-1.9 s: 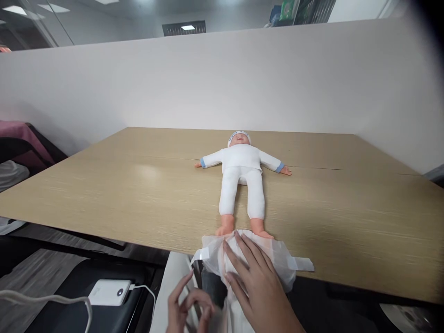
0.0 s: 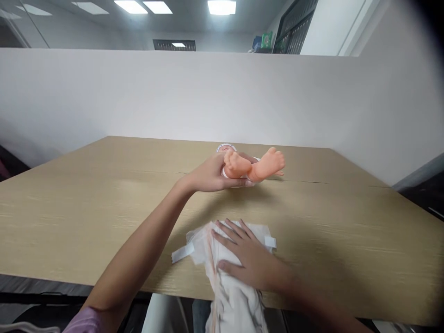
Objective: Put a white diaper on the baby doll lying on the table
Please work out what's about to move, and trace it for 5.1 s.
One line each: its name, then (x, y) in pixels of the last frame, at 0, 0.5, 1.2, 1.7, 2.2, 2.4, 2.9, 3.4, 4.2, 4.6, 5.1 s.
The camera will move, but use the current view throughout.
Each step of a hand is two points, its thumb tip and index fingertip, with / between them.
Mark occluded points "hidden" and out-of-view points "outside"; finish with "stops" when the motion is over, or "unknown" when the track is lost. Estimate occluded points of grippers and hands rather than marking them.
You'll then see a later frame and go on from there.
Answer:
baby doll in white outfit: (239, 168) (233, 167) (229, 167) (228, 167) (229, 166) (229, 166) (230, 168) (229, 179) (227, 187) (231, 187) (231, 187)
white diaper with orange print: (230, 273) (231, 223) (232, 219) (231, 219) (230, 218) (231, 217) (230, 217) (228, 222) (228, 222) (229, 222) (236, 200)
left hand: (252, 187)/(253, 176) (246, 177)/(246, 167) (241, 178)/(240, 170) (242, 180)/(240, 171) (242, 179)/(241, 169) (242, 180)/(243, 168) (245, 184)/(251, 171) (229, 210)/(238, 193) (197, 230)/(218, 226) (220, 259)/(222, 218) (218, 189)/(220, 191)
right hand: (219, 268)/(211, 233) (220, 195)/(217, 182) (257, 192)/(256, 187) (256, 186)/(259, 185) (259, 186)/(260, 185) (248, 192)/(246, 185) (246, 189)/(246, 178) (257, 205)/(246, 194) (245, 244)/(243, 221) (252, 233)/(242, 224) (255, 196)/(251, 198)

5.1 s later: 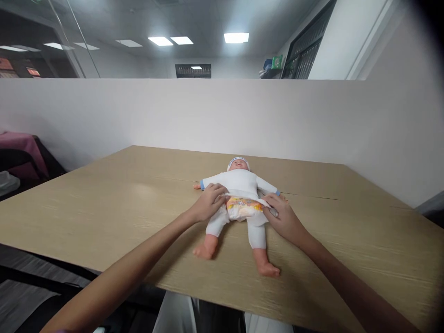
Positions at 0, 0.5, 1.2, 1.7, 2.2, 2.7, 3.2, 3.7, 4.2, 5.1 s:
white diaper with orange print: (244, 208) (242, 193) (241, 205) (240, 205) (241, 206) stops
left hand: (228, 197)/(230, 199) (235, 173)/(234, 175) (226, 183)/(228, 183) (222, 191)/(223, 185) (233, 183)/(235, 180) (257, 199)/(259, 195) (260, 201)/(261, 191) (263, 211)/(260, 193) (263, 211)/(259, 189) (262, 211)/(259, 189)
right hand: (263, 205)/(259, 208) (253, 180)/(250, 183) (264, 192)/(267, 187) (261, 202)/(255, 190) (271, 205)/(276, 209) (269, 214)/(276, 216) (269, 216)/(279, 220) (272, 196)/(277, 207) (257, 192)/(259, 201) (257, 192)/(257, 197)

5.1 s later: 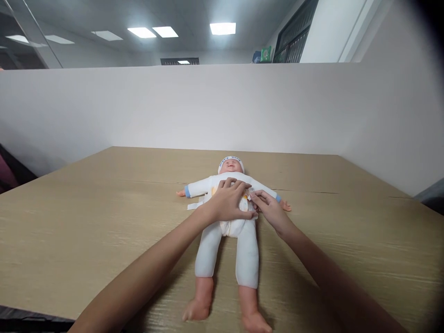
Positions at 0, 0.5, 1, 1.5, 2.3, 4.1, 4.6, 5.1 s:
left hand: (257, 216)/(253, 190) (258, 216)/(253, 190) (252, 214)/(253, 189) (257, 216)/(253, 188) (258, 217)/(254, 189) (194, 195)/(188, 203) (211, 186)/(205, 196) (221, 181)/(221, 191)
right hand: (250, 193)/(251, 198) (249, 192)/(250, 199) (250, 200)/(247, 191) (252, 199)/(253, 195) (249, 193)/(248, 197) (207, 206)/(207, 209) (214, 194)/(219, 193) (220, 192)/(230, 197)

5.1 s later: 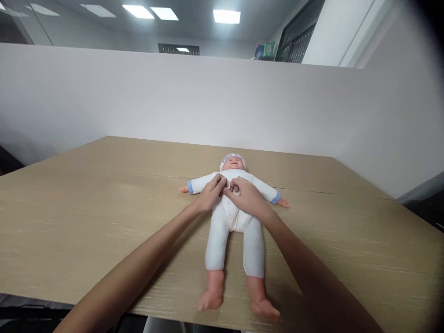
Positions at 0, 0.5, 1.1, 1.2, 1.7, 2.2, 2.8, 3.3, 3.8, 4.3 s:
left hand: (227, 178)/(226, 188) (226, 188)/(222, 184) (231, 249)/(230, 248) (230, 241)/(226, 238) (232, 223)/(224, 227) (228, 219)/(221, 221) (228, 219)/(220, 221) (230, 214)/(217, 209) (229, 214)/(219, 207) (227, 208)/(226, 210)
right hand: (225, 188)/(234, 194) (229, 189)/(237, 193) (241, 233)/(241, 228) (243, 242)/(242, 240) (240, 227)/(241, 232) (238, 223)/(236, 223) (239, 221)/(245, 214) (244, 215)/(254, 209) (245, 214)/(248, 216) (242, 215)/(246, 218)

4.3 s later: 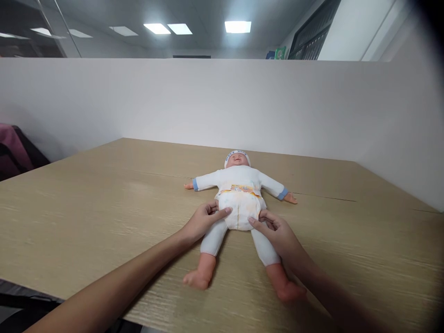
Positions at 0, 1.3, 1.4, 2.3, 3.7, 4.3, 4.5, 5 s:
left hand: (232, 209)/(231, 213) (234, 213)/(234, 212) (234, 212)/(234, 212) (237, 215)/(235, 218) (239, 227)/(236, 215) (236, 225)/(237, 217) (236, 225)/(236, 214) (229, 207)/(230, 211)
right hand: (249, 219)/(254, 223) (246, 217)/(246, 216) (245, 218)/(245, 217) (243, 219)/(244, 218) (242, 224)/(243, 219) (241, 227)/(243, 222) (241, 226)/(244, 221) (251, 213)/(249, 217)

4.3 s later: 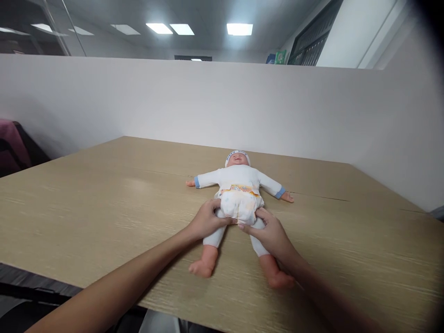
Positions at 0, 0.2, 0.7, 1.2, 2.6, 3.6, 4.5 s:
baby doll in white outfit: (240, 196) (240, 196) (240, 196) (240, 196) (240, 196) (239, 195) (247, 242)
white diaper with orange print: (240, 204) (238, 205) (239, 204) (241, 204) (240, 204) (241, 203) (250, 247)
left hand: (237, 220)/(237, 213) (237, 220)/(237, 209) (231, 202)/(232, 207) (231, 203)/(226, 205) (212, 191)/(215, 201) (214, 185)/(210, 174) (206, 227)/(195, 220)
right hand: (241, 223)/(244, 217) (242, 221)/(244, 217) (251, 208)/(249, 213) (254, 209)/(259, 220) (264, 209)/(263, 207) (268, 191)/(271, 185) (271, 222)/(273, 214)

